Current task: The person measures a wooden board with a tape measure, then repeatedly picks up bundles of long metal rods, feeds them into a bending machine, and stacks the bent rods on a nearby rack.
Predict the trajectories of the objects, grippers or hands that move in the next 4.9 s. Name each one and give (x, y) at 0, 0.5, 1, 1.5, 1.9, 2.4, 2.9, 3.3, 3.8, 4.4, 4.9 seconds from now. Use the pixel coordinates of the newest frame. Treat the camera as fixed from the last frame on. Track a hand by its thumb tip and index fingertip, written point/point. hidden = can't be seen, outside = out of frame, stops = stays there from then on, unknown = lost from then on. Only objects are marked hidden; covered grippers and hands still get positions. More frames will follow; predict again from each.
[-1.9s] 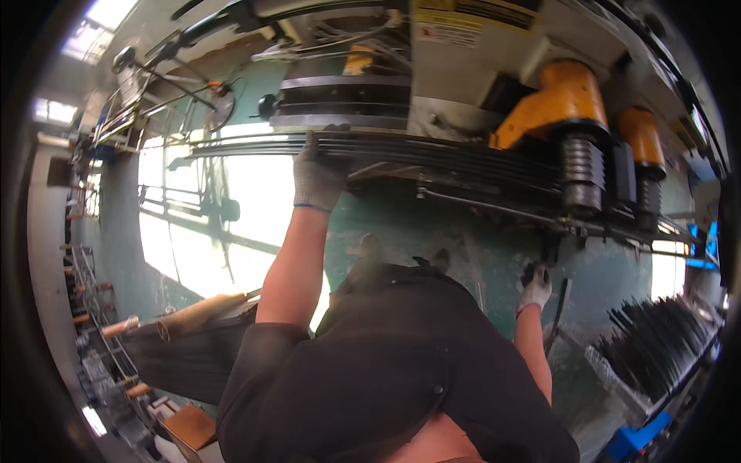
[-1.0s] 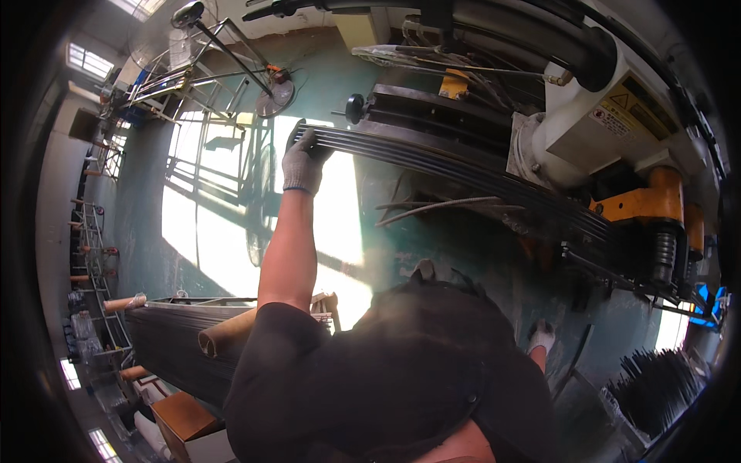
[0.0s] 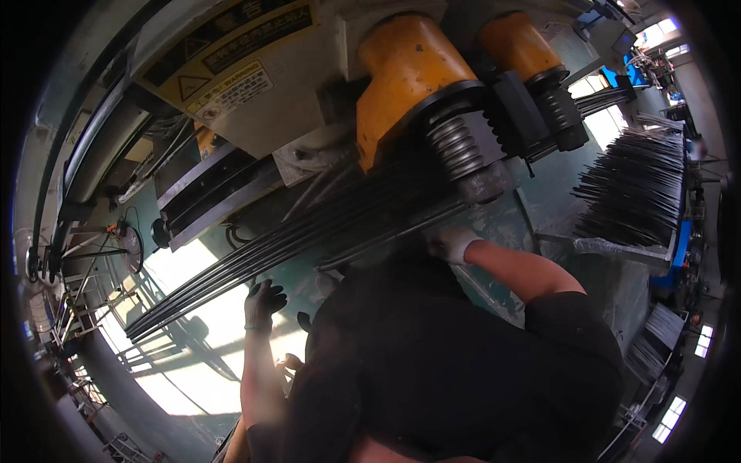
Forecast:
bundle of black metal rods: (388, 194) (388, 194) (388, 194) (388, 194) (388, 194) (388, 194) (507, 142) (535, 143) (553, 162) (538, 168) (550, 180)
left hand: (269, 283)/(272, 281) (326, 319)/(328, 312) (342, 297)/(338, 292) (340, 315)/(332, 310) (361, 285)/(355, 272) (314, 247)/(301, 234) (183, 255)/(156, 246) unknown
right hand: (432, 248)/(432, 240) (459, 251)/(455, 244) (454, 274)/(457, 270) (430, 248)/(433, 245) (443, 233)/(443, 228) (487, 187)/(482, 174) (525, 132)/(506, 119) (514, 104)/(500, 94) (522, 107)/(509, 95) (498, 100)/(492, 94) (505, 102)/(502, 96)

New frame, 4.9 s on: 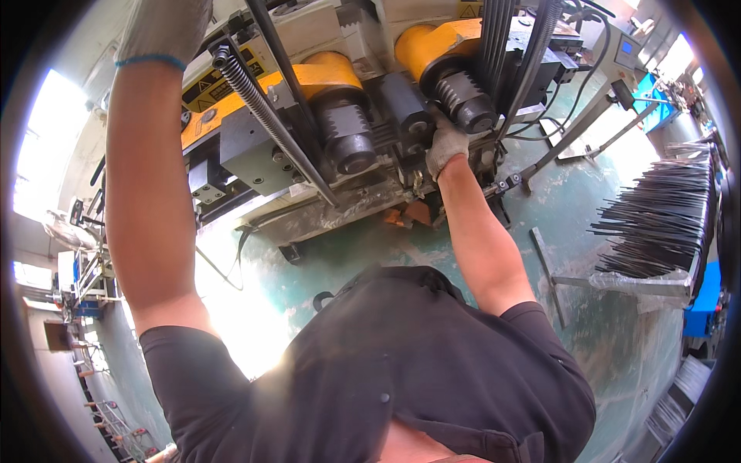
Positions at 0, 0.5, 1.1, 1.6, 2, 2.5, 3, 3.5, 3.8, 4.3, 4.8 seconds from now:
bundle of black metal rods: (399, 139) (392, 135) (403, 136) (402, 135) (406, 139) (431, 223) (353, 439) outside outside outside outside
left hand: outside outside outside outside outside (172, 152)/(164, 177) outside outside outside unknown
right hand: (433, 107)/(437, 104) (430, 105)/(434, 101) (424, 123)/(417, 122) (421, 127)/(417, 118) (427, 122)/(420, 118) (460, 147)/(457, 138) (283, 279)/(283, 277) outside outside unknown

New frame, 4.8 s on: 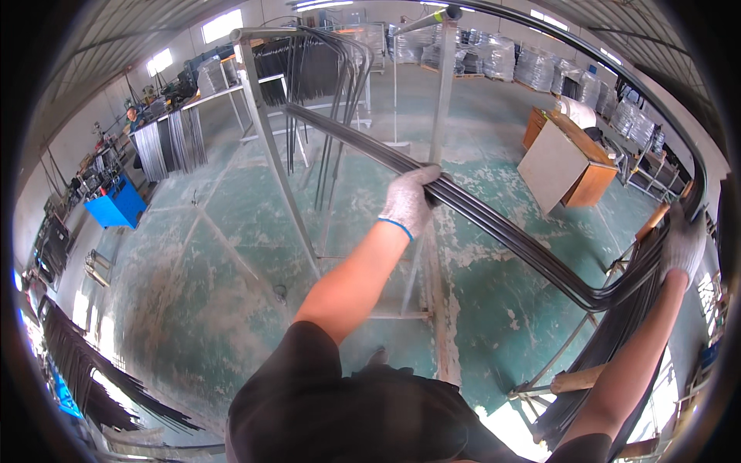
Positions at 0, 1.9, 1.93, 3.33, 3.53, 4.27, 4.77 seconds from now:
bundle of black metal rods: (643, 272) (362, 111) stops
bundle of black metal rods: hidden hidden hidden hidden hidden (634, 400) (590, 424)
left hand: (434, 168)/(438, 169) (415, 235)/(418, 239) (422, 246)/(425, 251) (574, 407)/(570, 407) (582, 416)/(579, 417) (587, 424)/(584, 425) (597, 435)/(591, 441)
right hand: (678, 202)/(682, 204) (497, 168)/(505, 160) (499, 189)/(507, 181) (590, 431)/(589, 437) (598, 432)/(595, 436) (601, 440)/(586, 452) outside

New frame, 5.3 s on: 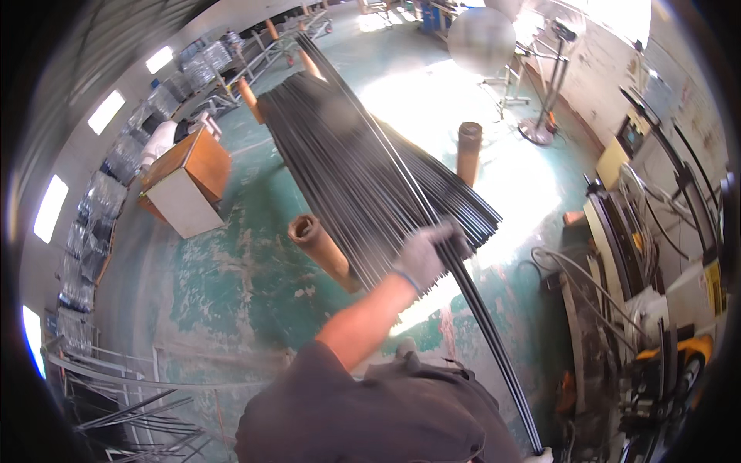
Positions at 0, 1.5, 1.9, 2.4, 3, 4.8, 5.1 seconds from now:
bundle of black metal rods: (440, 231) (664, 380) (663, 369) (661, 365) (654, 368) (648, 333) (684, 393)
left hand: (451, 229)/(459, 228) (648, 249)/(650, 259) (665, 276)/(666, 284) (655, 252)/(657, 261) (657, 254)/(658, 262) (585, 138)/(591, 149) (560, 223)/(567, 228)
right hand: (537, 451)/(543, 449) (661, 423)/(663, 416) (660, 416)/(657, 415) (660, 407)/(658, 409) (623, 438)/(621, 436) (563, 400)/(563, 399) (569, 391)/(565, 394)

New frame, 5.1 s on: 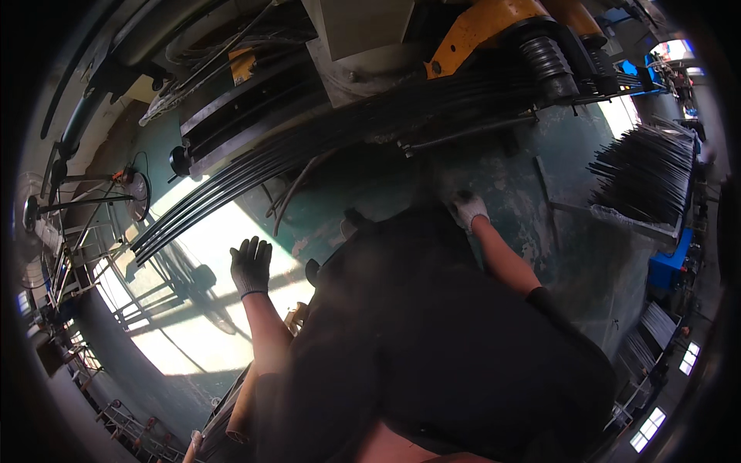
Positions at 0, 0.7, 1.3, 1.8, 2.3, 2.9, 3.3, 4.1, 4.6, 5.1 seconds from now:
bundle of black metal rods: (446, 102) (446, 102) (446, 102) (446, 102) (446, 102) (499, 77) stops
left hand: (248, 260)/(250, 246) (381, 177)/(375, 176) (371, 219)/(369, 219) (384, 213)/(382, 213) (366, 170)/(361, 161) unknown
right hand: (452, 198)/(454, 197) (495, 140)/(492, 138) (489, 227)/(491, 227) (504, 174)/(502, 176) (529, 131)/(526, 122) (560, 83)/(548, 72) (534, 63)/(533, 53) (536, 50)/(537, 43) (541, 52)/(535, 45) (533, 53)/(528, 48)

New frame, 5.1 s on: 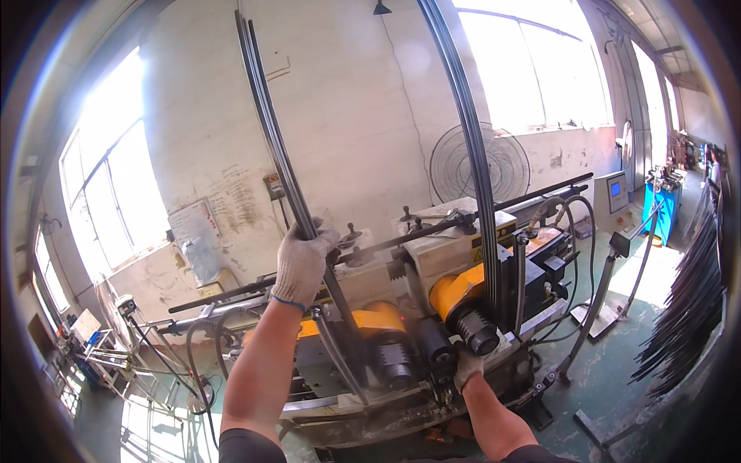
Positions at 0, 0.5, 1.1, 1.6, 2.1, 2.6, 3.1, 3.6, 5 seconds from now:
bundle of black metal rods: (440, 370) (440, 372) (435, 371) (434, 380) outside hidden hidden hidden hidden
left hand: (332, 234)/(322, 225) (325, 244)/(325, 237) (334, 260)/(328, 250) (319, 264)/(315, 260) unknown
right hand: (457, 344)/(458, 340) (454, 351)/(453, 346) (456, 349)/(455, 345) (466, 361)/(460, 352) (402, 414)/(401, 411) outside unknown

